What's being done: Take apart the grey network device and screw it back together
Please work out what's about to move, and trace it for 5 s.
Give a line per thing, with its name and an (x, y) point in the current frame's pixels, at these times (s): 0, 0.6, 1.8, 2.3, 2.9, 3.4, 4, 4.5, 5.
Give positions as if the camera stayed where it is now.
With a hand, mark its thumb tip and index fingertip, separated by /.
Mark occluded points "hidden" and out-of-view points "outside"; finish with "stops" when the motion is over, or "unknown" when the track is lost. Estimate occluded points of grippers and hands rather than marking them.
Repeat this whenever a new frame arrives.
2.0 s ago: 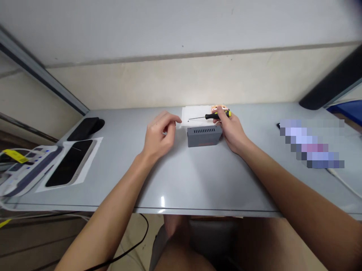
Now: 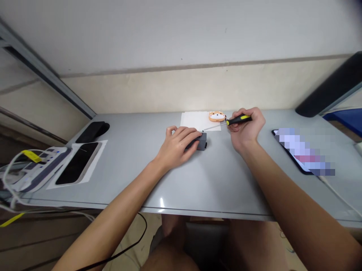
black and yellow screwdriver: (232, 122) (231, 122) (232, 123) (228, 121) (243, 117) (232, 130) (221, 139) (209, 144) (215, 136)
left hand: (195, 140)/(201, 136) (195, 141)/(199, 138) (194, 141)/(202, 134) (185, 138)/(192, 130) (187, 131)/(185, 132) (188, 133)/(188, 135) (186, 137)/(189, 135) (189, 141)/(190, 138) (189, 142)/(186, 144)
right hand: (243, 109)/(242, 117) (242, 110)/(242, 117) (241, 109)/(242, 118) (238, 112)/(239, 117) (255, 101)/(248, 115) (223, 127)/(232, 138) (212, 133)/(219, 145) (205, 134)/(210, 147) (215, 126)/(215, 139)

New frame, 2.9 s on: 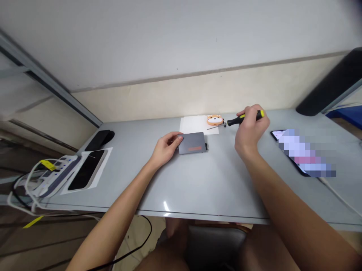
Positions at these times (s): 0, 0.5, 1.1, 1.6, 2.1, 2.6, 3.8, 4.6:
black and yellow screwdriver: (236, 121) (224, 135) (214, 144) (203, 150) (209, 142) (214, 134) (211, 135) (214, 133)
grey network device: (192, 143) (195, 146) (193, 147) (193, 148) (196, 149) (198, 149) (201, 151) (201, 151)
small black screw: hidden hidden hidden hidden hidden hidden (186, 150) (186, 139)
left hand: (184, 137)/(184, 137) (186, 139)/(186, 140) (184, 142)/(187, 140) (187, 146)/(188, 142) (186, 147)/(184, 149) (190, 151)/(190, 151) (186, 147)/(186, 149) (181, 145)/(181, 151)
right hand: (247, 106)/(241, 120) (216, 133)/(225, 143) (205, 139)/(212, 151) (199, 140)/(203, 153) (208, 132)/(209, 145) (220, 124)/(216, 132) (213, 124)/(212, 133) (219, 122)/(217, 131)

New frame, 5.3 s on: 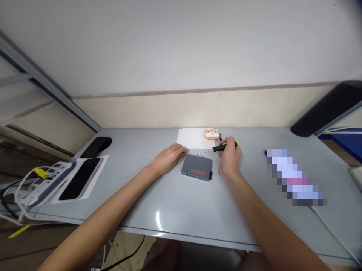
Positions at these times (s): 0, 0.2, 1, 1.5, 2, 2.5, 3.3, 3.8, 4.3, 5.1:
black and yellow screwdriver: (218, 148) (219, 147) (219, 148) (228, 144) (230, 145) (225, 150) (223, 147) (218, 147) (221, 146) (226, 146)
grey network device: (197, 167) (197, 167) (197, 167) (197, 167) (196, 167) (184, 168) (194, 176) stops
small black screw: (186, 153) (186, 153) (187, 140) (183, 141) (183, 141) (183, 141) (183, 141) (183, 141) hidden hidden
small black screw: hidden hidden hidden hidden hidden (203, 156) (201, 155) (191, 155) (182, 142) (181, 142)
left hand: (182, 153)/(184, 158) (182, 152)/(183, 157) (183, 139)/(185, 143) (177, 142)/(182, 143) (191, 166)/(194, 155) (178, 152)/(188, 154) (189, 157)/(192, 162) (189, 151)/(189, 156) (181, 141)/(183, 144) (178, 143)/(182, 146)
right hand: (224, 140)/(223, 145) (226, 140)/(225, 144) (225, 141)/(225, 145) (239, 135)/(233, 141) (237, 134)/(232, 140) (229, 140)/(227, 148) (227, 137)/(225, 146) (223, 137)/(220, 145) (227, 137)/(223, 145) (235, 135)/(232, 142)

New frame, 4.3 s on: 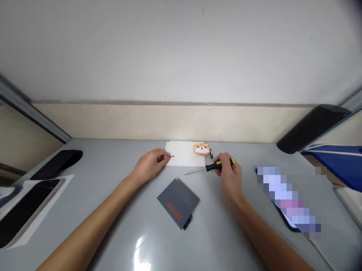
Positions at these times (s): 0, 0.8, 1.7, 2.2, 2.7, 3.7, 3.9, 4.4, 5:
black and yellow screwdriver: (213, 166) (218, 166) (218, 168) (216, 169) (219, 167) (217, 168) (218, 168) (218, 169) (222, 180)
left hand: (168, 158)/(170, 160) (164, 161)/(169, 164) (148, 155)/(149, 159) (148, 152)/(148, 157) (148, 154)/(149, 157) (147, 153)/(148, 158) (148, 153)/(148, 157) (150, 155)/(149, 160) (159, 173)/(159, 178)
right hand: (218, 156)/(215, 164) (227, 154)/(224, 162) (224, 158)/(220, 164) (225, 156)/(219, 164) (228, 155)/(222, 163) (226, 155)/(219, 164) (227, 156)/(219, 164) (229, 154)/(221, 164) (240, 159)/(228, 175)

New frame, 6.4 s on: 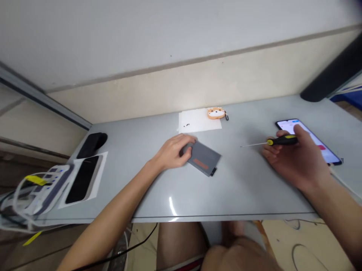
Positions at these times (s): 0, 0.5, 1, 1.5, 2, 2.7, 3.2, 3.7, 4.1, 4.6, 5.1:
black and yellow screwdriver: (274, 142) (266, 146) (260, 149) (254, 151) (255, 153) (263, 149) (259, 150) (262, 147) (217, 124) (216, 129) (219, 119)
grey network device: (203, 157) (200, 159) (202, 162) (206, 160) (206, 158) (210, 155) (210, 154) (210, 153) (209, 150) (211, 152) (208, 151)
left hand: (187, 147)/(195, 145) (186, 151)/(197, 145) (190, 155)/(198, 153) (194, 155)/(195, 150) (197, 173)/(204, 148) (204, 170)/(206, 147) (203, 170)/(206, 146) (202, 167)/(206, 146) (201, 165)/(205, 144) (204, 165)/(208, 147) (202, 165)/(206, 148)
right hand: (288, 122)/(280, 134) (284, 121)/(276, 138) (282, 126)/(270, 142) (271, 131)/(264, 144) (272, 135)/(262, 147) (280, 127)/(268, 143) (275, 132)/(261, 146) (279, 127)/(273, 138) (227, 107)/(226, 121) (223, 114)/(223, 123) (234, 99)/(229, 114)

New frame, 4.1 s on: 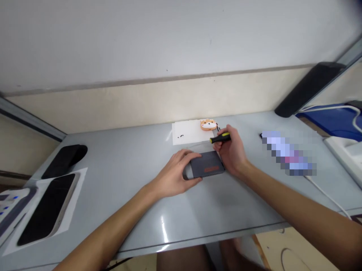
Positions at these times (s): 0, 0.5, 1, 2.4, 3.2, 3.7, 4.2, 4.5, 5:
black and yellow screwdriver: (215, 139) (214, 143) (216, 134) (242, 147) (221, 141) (220, 140) (226, 137) (226, 138) (224, 139)
small black screw: hidden hidden hidden hidden hidden (194, 157) (196, 147) (204, 136) (199, 137)
left hand: (199, 180)/(202, 158) (202, 180)/(205, 161) (201, 180)/(203, 162) (189, 168)/(195, 153) (188, 160)/(192, 158) (189, 158)/(192, 158) (194, 147)/(195, 150) (200, 136)/(201, 139) (192, 141)/(196, 143)
right hand: (224, 124)/(223, 136) (220, 129)/(220, 138) (230, 116)/(226, 130) (231, 136)/(240, 152) (215, 124)/(217, 141) (221, 123)/(219, 137) (231, 124)/(230, 133) (232, 124)/(229, 133) (227, 127)/(226, 135)

